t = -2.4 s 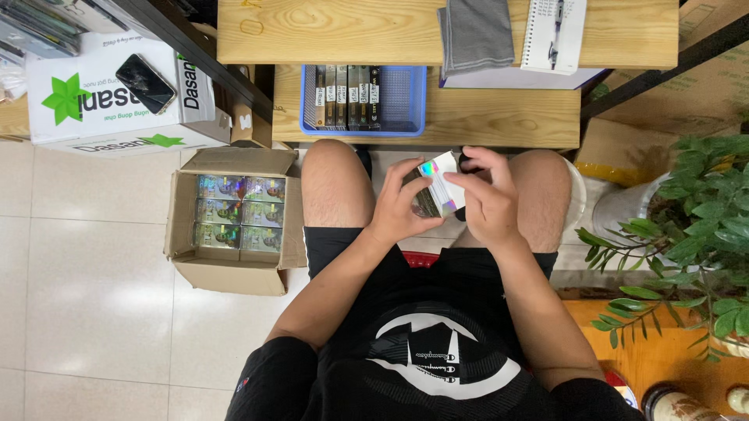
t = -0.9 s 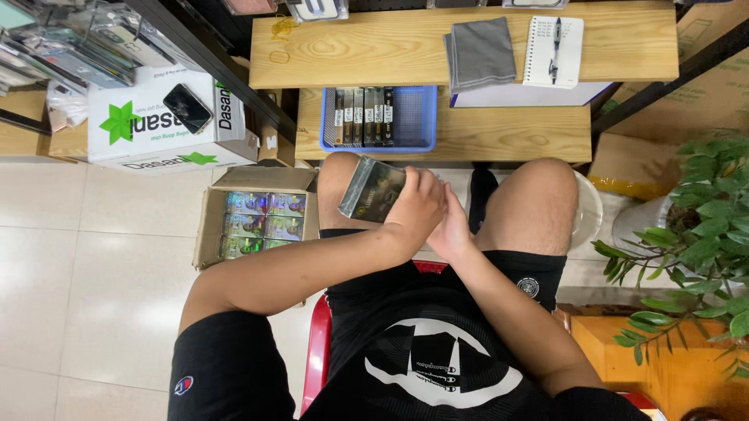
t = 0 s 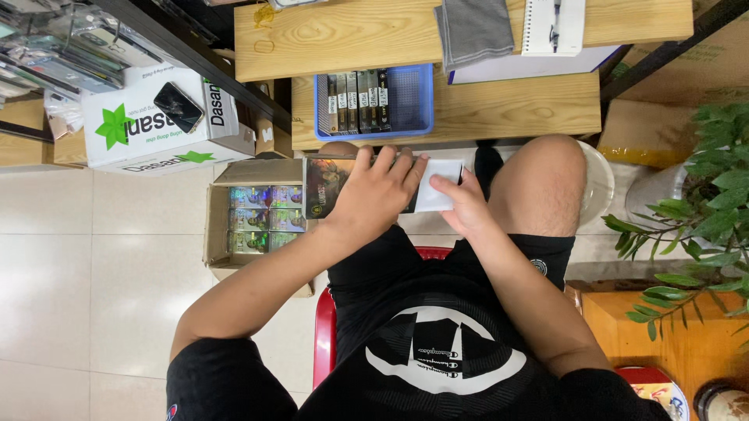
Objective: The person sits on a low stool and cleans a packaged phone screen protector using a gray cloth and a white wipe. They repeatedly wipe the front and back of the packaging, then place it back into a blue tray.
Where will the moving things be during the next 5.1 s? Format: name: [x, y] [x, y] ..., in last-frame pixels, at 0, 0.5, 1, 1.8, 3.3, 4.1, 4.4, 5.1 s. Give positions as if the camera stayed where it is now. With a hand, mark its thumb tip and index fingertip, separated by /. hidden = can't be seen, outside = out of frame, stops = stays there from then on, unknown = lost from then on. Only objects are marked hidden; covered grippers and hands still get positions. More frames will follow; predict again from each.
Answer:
green holographic gorilla box: [349, 187] [341, 136] [304, 46] [271, 48] [298, 56] stops
stack of sleeved screen protectors: [433, 186] [494, 134] [470, 157] [453, 140] outside [355, 26] [355, 23] [350, 29]
left hand: [394, 186]/[419, 158] [360, 162]/[333, 107] [320, 53]/[285, 45] [328, 13]/[303, 19] [383, 16]/outside [375, 30]/[331, 23] [371, 19]/[335, 22] [406, 26]/[401, 17]
right hand: [429, 174]/[436, 159] [515, 132]/[523, 125] [495, 149]/[497, 137] [475, 129]/[484, 121] [385, 21]/outside [373, 63]/[371, 58] [364, 71]/[364, 60] [446, 41]/[452, 34]

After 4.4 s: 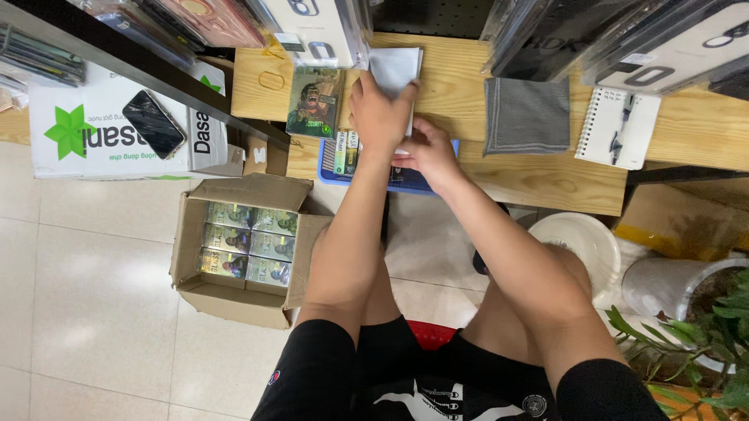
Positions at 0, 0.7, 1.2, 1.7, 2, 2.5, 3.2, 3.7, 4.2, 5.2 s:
gray cloth: [527, 115] [529, 108] [531, 110] [518, 149] [514, 194] [507, 153] [506, 142] [503, 158] [523, 169] [413, 191]
left hand: [414, 86]/[367, 74] [455, 107]/[451, 93] [480, 127]/[482, 119] [502, 140]/[505, 98] [494, 192]/[495, 169] [474, 159]/[472, 111] [458, 135]/[455, 104] [463, 147]/[462, 119] [507, 179]/[502, 176] [333, 164]/[328, 161]
right hand: [394, 142]/[395, 125] [496, 127]/[504, 118] [510, 129]/[512, 125] [547, 161]/[546, 159] [547, 162]/[553, 152] [531, 164]/[550, 119] [540, 154]/[575, 109] [546, 152]/[562, 128] [513, 178]/[522, 143] [490, 166]/[490, 160]

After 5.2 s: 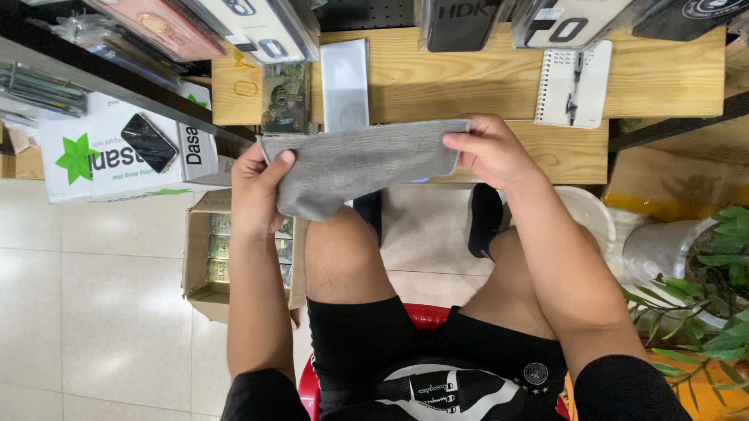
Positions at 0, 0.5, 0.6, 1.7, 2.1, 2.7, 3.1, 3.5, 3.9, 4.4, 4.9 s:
gray cloth: [363, 161] [364, 193] [364, 193] [386, 164] [390, 161] [429, 113] [433, 125] [426, 122] [417, 114] [418, 137] [415, 142]
left hand: [293, 148]/[289, 146] [309, 218]/[303, 198] [309, 221]/[302, 200] [283, 176]/[281, 179] [281, 180]/[295, 180] [378, 117]/[366, 103] [423, 115]/[414, 101] [430, 112]/[421, 98] [427, 117]/[419, 92] [406, 119]/[417, 96] [409, 118]/[420, 101]
right hand: [441, 135]/[441, 130] [404, 189]/[396, 161] [406, 189]/[399, 163] [479, 132]/[483, 126] [492, 128]/[481, 118] [478, 98]/[497, 67] [448, 118]/[455, 105] [432, 127]/[435, 109] [436, 131]/[425, 111] [439, 137]/[438, 120] [428, 173]/[444, 166]

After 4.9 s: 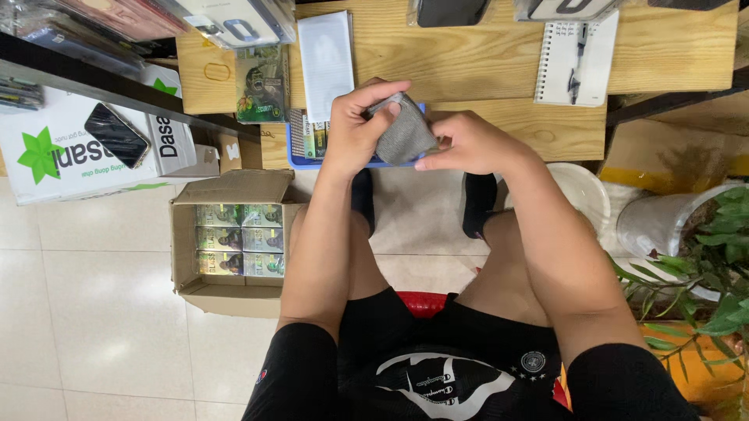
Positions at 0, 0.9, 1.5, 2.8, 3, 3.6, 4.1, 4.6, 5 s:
gray cloth: [403, 131] [398, 101] [434, 108] [477, 65] [471, 59] [475, 53] [476, 59] stops
white protector sleeve: hidden hidden hidden hidden hidden hidden [324, 67] [353, 95] [391, 96]
left hand: [395, 104]/[407, 86] [349, 79]/[352, 61] [429, 100]/[420, 112] [381, 95]/[375, 79] [350, 95]/[315, 75] [353, 103]/[318, 75] [343, 100]/[298, 69] [365, 116]/[356, 101] [380, 103]/[386, 63]
right hand: [419, 164]/[435, 156] [423, 115]/[439, 66] [447, 80]/[454, 56] [479, 82]/[490, 46] [467, 77]/[477, 55] [445, 94]/[457, 56] [430, 105]/[430, 100] [392, 125]/[399, 108] [416, 144]/[414, 147]

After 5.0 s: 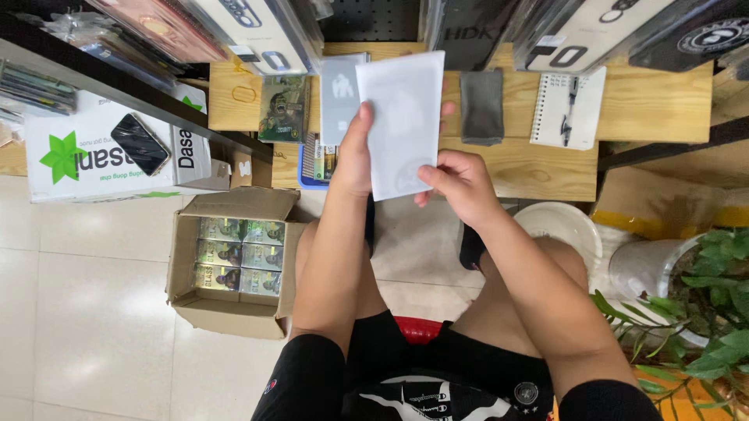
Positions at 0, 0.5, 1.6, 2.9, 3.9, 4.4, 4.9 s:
white protector sleeve: [400, 125] [404, 129] [466, 199] [427, 200] [418, 171] [378, 142] [394, 147]
black screen protector with gorilla logo: hidden [403, 65] [510, 131] [449, 180] [437, 155] [385, 120] [403, 128]
left hand: [391, 130]/[398, 96] [373, 101]/[436, 115] [447, 163]/[500, 190] [426, 130]/[489, 168] [410, 132]/[451, 141] [349, 98]/[409, 89] [369, 105]/[425, 107]
right hand: [420, 169]/[418, 172] [418, 167]/[413, 156] [563, 130]/[528, 86] [510, 118]/[481, 94] [452, 170]/[449, 112] [395, 209]/[381, 165] [410, 206]/[390, 159]

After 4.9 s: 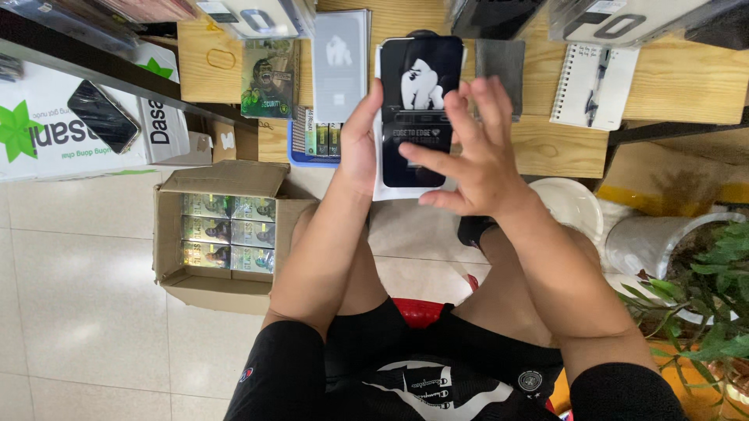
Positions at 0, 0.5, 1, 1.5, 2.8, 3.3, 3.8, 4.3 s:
white protector sleeve: [407, 134] [430, 153] [404, 140] [427, 158] [430, 154] [430, 146] [396, 127] [386, 122]
black screen protector with gorilla logo: [419, 111] [451, 138] [419, 115] [452, 145] [445, 143] [432, 131] [399, 103] [388, 92]
left hand: [378, 81]/[447, 85] [427, 106]/[475, 117] [378, 81]/[446, 81] [425, 110]/[473, 127] [425, 92]/[462, 106] [417, 85]/[453, 104] [373, 65]/[418, 80] [348, 61]/[415, 41]
right hand: [423, 202]/[401, 147] [487, 155]/[499, 77] [405, 217]/[377, 164] [472, 170]/[459, 96] [488, 149]/[507, 72] [485, 180]/[462, 105] [454, 225]/[420, 163] [453, 226]/[422, 172]

